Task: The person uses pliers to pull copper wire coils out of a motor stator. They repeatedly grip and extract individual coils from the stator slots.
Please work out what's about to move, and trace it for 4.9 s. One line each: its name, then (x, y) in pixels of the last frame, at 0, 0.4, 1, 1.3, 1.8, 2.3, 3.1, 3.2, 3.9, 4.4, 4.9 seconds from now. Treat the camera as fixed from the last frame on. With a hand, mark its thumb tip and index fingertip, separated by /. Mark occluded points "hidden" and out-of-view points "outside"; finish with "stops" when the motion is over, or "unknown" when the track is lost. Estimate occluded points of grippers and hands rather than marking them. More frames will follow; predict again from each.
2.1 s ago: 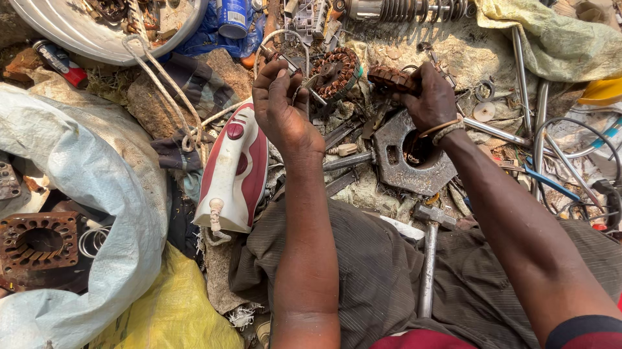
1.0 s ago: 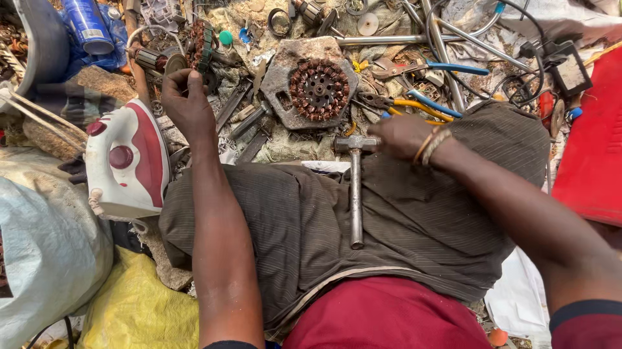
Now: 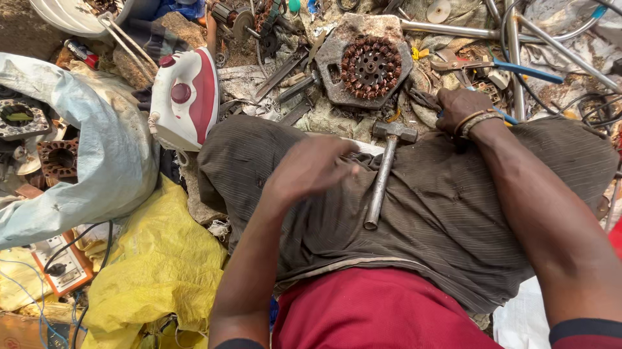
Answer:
round copper-wound motor stator with shaft: (370, 67) (384, 66) (367, 97) (371, 69) (357, 74) (357, 74) (357, 68) (360, 71) (361, 67) (365, 76) (366, 70)
blue-handled screwdriver: hidden (450, 64) (446, 55) (447, 54) (408, 105) (406, 102) (405, 80) (409, 88) (409, 99) (410, 107) (397, 75)
left hand: (355, 166)/(354, 151) (380, 88)/(381, 33) (361, 95)/(355, 69) (364, 85)/(369, 76) (370, 111)/(342, 50) (369, 114)/(347, 54) (371, 106)/(351, 54) (372, 107)/(351, 54) (379, 103)/(353, 56) (376, 99)/(356, 58) (366, 95)/(348, 44)
right hand: (446, 118)/(451, 106) (449, 75)/(459, 62) (444, 62)/(453, 52) (441, 61)/(452, 50) (404, 113)/(409, 104) (399, 111)/(407, 100) (392, 88)/(416, 89) (397, 89)/(421, 96) (391, 87)/(403, 96) (396, 111)/(403, 101) (403, 78)/(401, 75)

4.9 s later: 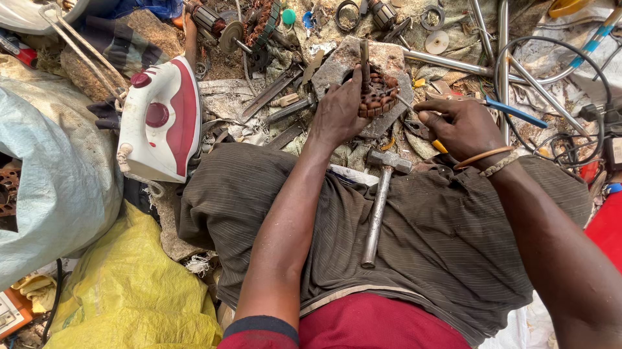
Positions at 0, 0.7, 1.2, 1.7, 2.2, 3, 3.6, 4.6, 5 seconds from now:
round copper-wound motor stator with shaft: (375, 95) (377, 95) (380, 94) (373, 95) (377, 102) (373, 108) (371, 107) (374, 106) (376, 92)
blue-handled screwdriver: (416, 111) (431, 129) (432, 110) (402, 119) (420, 152) stops
yellow-handled pliers: (435, 142) (435, 142) (435, 142) (435, 142) (440, 138) (414, 173) (414, 156) (404, 148) (394, 143)
left hand: (369, 119)/(356, 64) (355, 102)/(365, 67) (363, 110)/(368, 67) (370, 106)/(368, 72) (376, 123)/(378, 82) (348, 116)/(377, 96) (349, 109)/(379, 98) (354, 106)/(382, 92) (355, 104)/(382, 83)
right hand: (423, 116)/(418, 110) (429, 139)/(433, 128) (431, 120)/(435, 110) (403, 127)/(402, 116) (444, 139)/(451, 133) (409, 184)/(397, 159) (419, 164)/(410, 163) (406, 144)/(394, 155) (392, 144)/(400, 141)

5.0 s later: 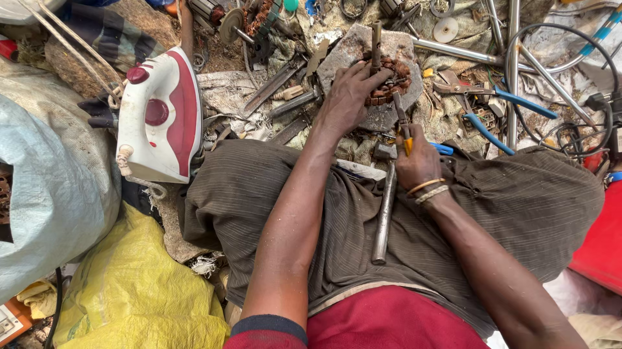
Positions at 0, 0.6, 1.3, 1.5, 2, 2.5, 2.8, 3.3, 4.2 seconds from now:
yellow-handled pliers: (406, 138) (418, 147) (405, 155) (432, 146) (430, 136) (452, 129) (441, 130) (440, 128) (431, 142)
left hand: (360, 94)/(390, 73) (357, 92)/(389, 75) (381, 135)/(393, 85) (380, 142)/(395, 91) (374, 108)/(360, 110) (366, 95)/(348, 62) (363, 92)/(346, 61) stops
right hand: (398, 137)/(406, 133) (402, 146)/(404, 155) (403, 161)/(403, 146) (414, 153)/(415, 146) (430, 144)/(425, 126) (437, 138)/(432, 114) (436, 139)/(427, 114) (421, 135)/(427, 142) (410, 149)/(418, 125)

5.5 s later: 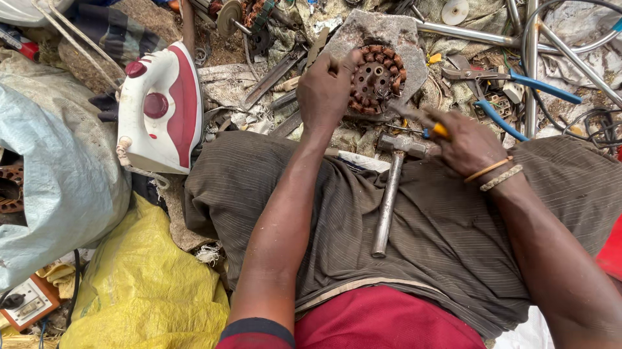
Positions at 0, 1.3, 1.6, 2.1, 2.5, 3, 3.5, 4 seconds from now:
yellow-handled pliers: (436, 128) (394, 157) (418, 143) (448, 123) (441, 124) (439, 123) (429, 117) (421, 122)
left hand: (352, 57)/(338, 77) (379, 82)/(371, 105) (376, 68)/(376, 53) (387, 71)/(383, 52) (360, 86)/(346, 45) (368, 92)/(347, 49) (363, 97)/(336, 58) (365, 99)/(336, 63)
right hand: (430, 138)/(424, 111) (384, 161)/(378, 136) (411, 152)/(405, 127) (446, 129)/(438, 108) (435, 136)/(430, 112) (429, 136)/(426, 109) (421, 123)/(419, 111) (421, 127)/(424, 120)

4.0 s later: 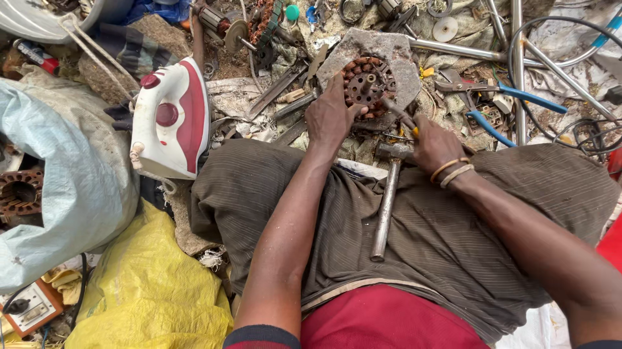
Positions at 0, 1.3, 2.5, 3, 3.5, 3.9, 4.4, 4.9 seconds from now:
round copper-wound motor stator with shaft: (367, 88) (365, 96) (361, 84) (363, 84) (349, 84) (356, 88) (361, 89) (365, 86)
yellow-handled pliers: (413, 130) (452, 116) (419, 125) (407, 134) (385, 153) (416, 139) (411, 143) (402, 128)
left hand: (360, 109)/(332, 76) (302, 53)/(268, 27) (366, 121)/(345, 66) (368, 122)/(349, 68) (377, 121)/(371, 116) (346, 73)/(324, 64) (336, 86)/(329, 78) (347, 86)/(331, 85)
right hand: (413, 135)/(416, 128) (433, 132)/(431, 107) (408, 133)/(415, 138) (398, 144)/(405, 140) (378, 173)/(370, 138) (416, 150)/(412, 128) (405, 148)/(411, 148) (402, 133)/(408, 119)

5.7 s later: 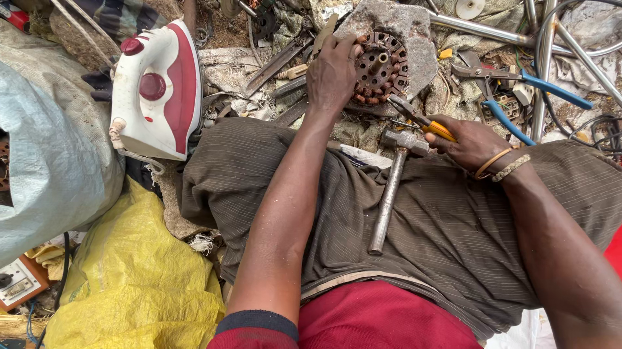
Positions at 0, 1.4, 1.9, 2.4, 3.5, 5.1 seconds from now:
round copper-wound motor stator with shaft: (377, 69) (372, 79) (374, 76) (382, 77) (380, 73) (372, 85)
yellow-handled pliers: (434, 128) (434, 128) (422, 123) (409, 139) (444, 119) (460, 105)
left hand: (352, 49)/(352, 41) (335, 79)/(337, 78) (337, 78)/(339, 83) (361, 59)/(351, 84) (342, 67)/(343, 67) unknown
right hand: (425, 139)/(429, 123) (431, 123)/(417, 132) (431, 126)/(430, 116) (398, 151)/(395, 138) (426, 129)/(429, 125) (455, 112)/(446, 107)

